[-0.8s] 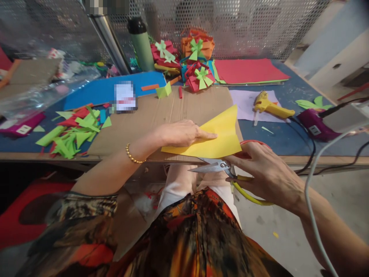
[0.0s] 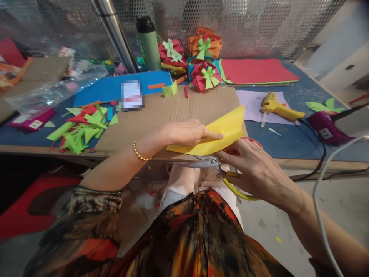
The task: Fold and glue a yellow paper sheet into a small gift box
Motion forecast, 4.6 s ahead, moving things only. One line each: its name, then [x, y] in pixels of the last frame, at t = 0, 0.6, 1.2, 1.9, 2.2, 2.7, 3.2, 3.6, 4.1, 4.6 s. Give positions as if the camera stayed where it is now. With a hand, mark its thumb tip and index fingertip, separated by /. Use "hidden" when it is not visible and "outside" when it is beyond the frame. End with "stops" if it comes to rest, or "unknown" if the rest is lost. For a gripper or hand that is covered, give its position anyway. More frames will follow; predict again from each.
large yellow paper sheet: [221, 134] [222, 130] [221, 129] [221, 130] [222, 139] [223, 142] [222, 142] [225, 142] [223, 144] [226, 139]
scissors with red and yellow handles: [219, 164] [210, 162] [204, 162] [199, 164] [215, 184] [201, 135] [192, 106] [192, 100] stops
left hand: [199, 136]/[219, 138] [204, 140]/[213, 146] [201, 141]/[204, 146] [200, 143]/[201, 146] [196, 137]/[217, 139] [209, 151]/[211, 142] [212, 167]/[208, 147] [220, 160]/[206, 156] [211, 149]/[204, 149] [209, 110]/[211, 107]
right hand: [225, 165]/[214, 157] [219, 162]/[206, 154] [211, 163]/[203, 157] [205, 165]/[196, 158] [218, 185]/[204, 168] unknown

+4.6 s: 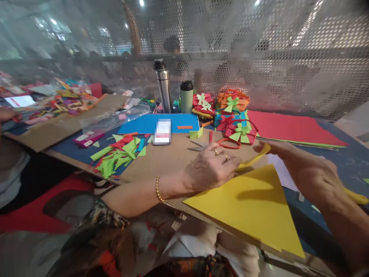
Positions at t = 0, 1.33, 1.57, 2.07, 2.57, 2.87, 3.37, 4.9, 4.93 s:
large yellow paper sheet: [254, 206] [222, 181] [221, 182] [233, 176] [229, 186] [225, 201] [223, 216] [224, 222] [224, 222]
scissors with red and yellow handles: [216, 145] [216, 145] [216, 145] [216, 145] [216, 145] [216, 145] [221, 156] [277, 148] [276, 147]
yellow paper strip: [254, 158] [242, 130] [237, 130] [198, 125] [120, 134] stops
left hand: [235, 166]/[237, 161] [225, 152]/[217, 150] [223, 147]/[216, 150] [182, 129]/[175, 137] [122, 133]/[107, 136] [180, 137]/[178, 140] [222, 158]/[231, 146] [278, 161]/[285, 156] [278, 161]/[285, 154]

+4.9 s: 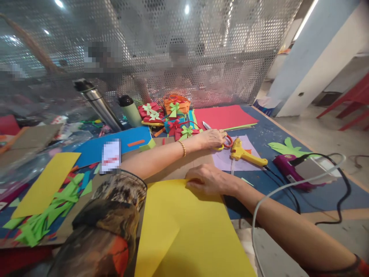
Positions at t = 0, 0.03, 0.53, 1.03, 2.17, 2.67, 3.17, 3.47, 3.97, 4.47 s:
large yellow paper sheet: [186, 227] [186, 227] [184, 225] [182, 220] [185, 212] [185, 210] [185, 209] [184, 210] [185, 203] [182, 190]
red paper gift box with green bow: [186, 132] [186, 132] [187, 133] [183, 125] [152, 109] [153, 110] stops
left hand: [222, 150]/[226, 143] [222, 149]/[226, 143] [190, 123]/[189, 118] [185, 108]/[185, 109] [154, 93]/[150, 87] unknown
right hand: [188, 184]/[190, 188] [188, 184]/[190, 188] [188, 183]/[190, 187] [188, 183]/[191, 187] [190, 179]/[194, 186] [189, 178]/[192, 185] [190, 177]/[194, 184] [190, 177]/[194, 184] [192, 168]/[194, 172] [197, 170]/[193, 171]

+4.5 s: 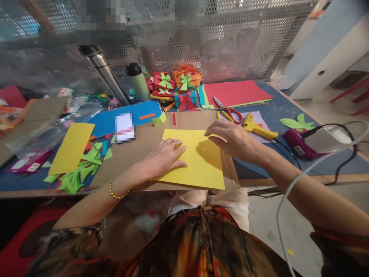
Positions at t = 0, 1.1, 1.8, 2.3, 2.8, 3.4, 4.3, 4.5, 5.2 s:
large yellow paper sheet: [193, 158] [191, 151] [189, 145] stops
left hand: [185, 163]/[184, 150] [167, 167]/[171, 167] [167, 138]/[162, 141] [167, 143]/[167, 136] [165, 140]/[166, 136] [166, 141]/[166, 137] [167, 144]/[166, 141] [168, 144]/[166, 140] [170, 145]/[168, 141]
right hand: [211, 137]/[206, 140] [222, 165]/[213, 164] [209, 136]/[215, 137] [212, 137]/[215, 129] [214, 135]/[216, 127] [213, 135]/[215, 128] [212, 134]/[213, 132] [212, 134]/[213, 132] [209, 132]/[213, 132]

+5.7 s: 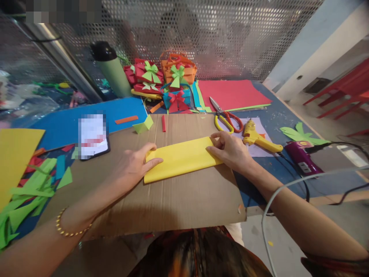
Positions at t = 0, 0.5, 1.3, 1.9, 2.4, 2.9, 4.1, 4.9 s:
left hand: [158, 157]/[156, 151] [158, 155]/[156, 151] [156, 160]/[148, 153] [155, 160]/[147, 155] [153, 161]/[147, 154] [153, 159]/[149, 158] [152, 157]/[152, 157] [178, 165]/[167, 153]
right hand: [209, 147]/[211, 139] [210, 145]/[211, 141] [210, 148]/[212, 141] [209, 147]/[212, 141] [208, 148]/[212, 142] [208, 148]/[212, 142] [207, 146]/[203, 147] [202, 151]/[201, 152]

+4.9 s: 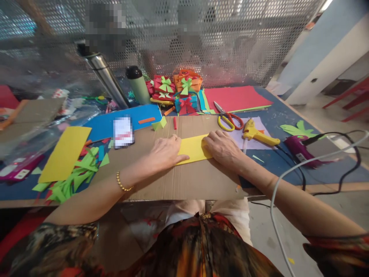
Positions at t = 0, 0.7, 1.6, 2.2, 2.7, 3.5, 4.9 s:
left hand: [187, 156]/[177, 147] [189, 154]/[190, 145] [187, 155]/[189, 142] [191, 170]/[190, 157] [168, 173]/[162, 160] [200, 197]/[195, 166] [172, 189]/[170, 170]
right hand: [207, 145]/[206, 147] [186, 178]/[187, 160] [196, 175]/[188, 156] [195, 180]/[188, 154] stops

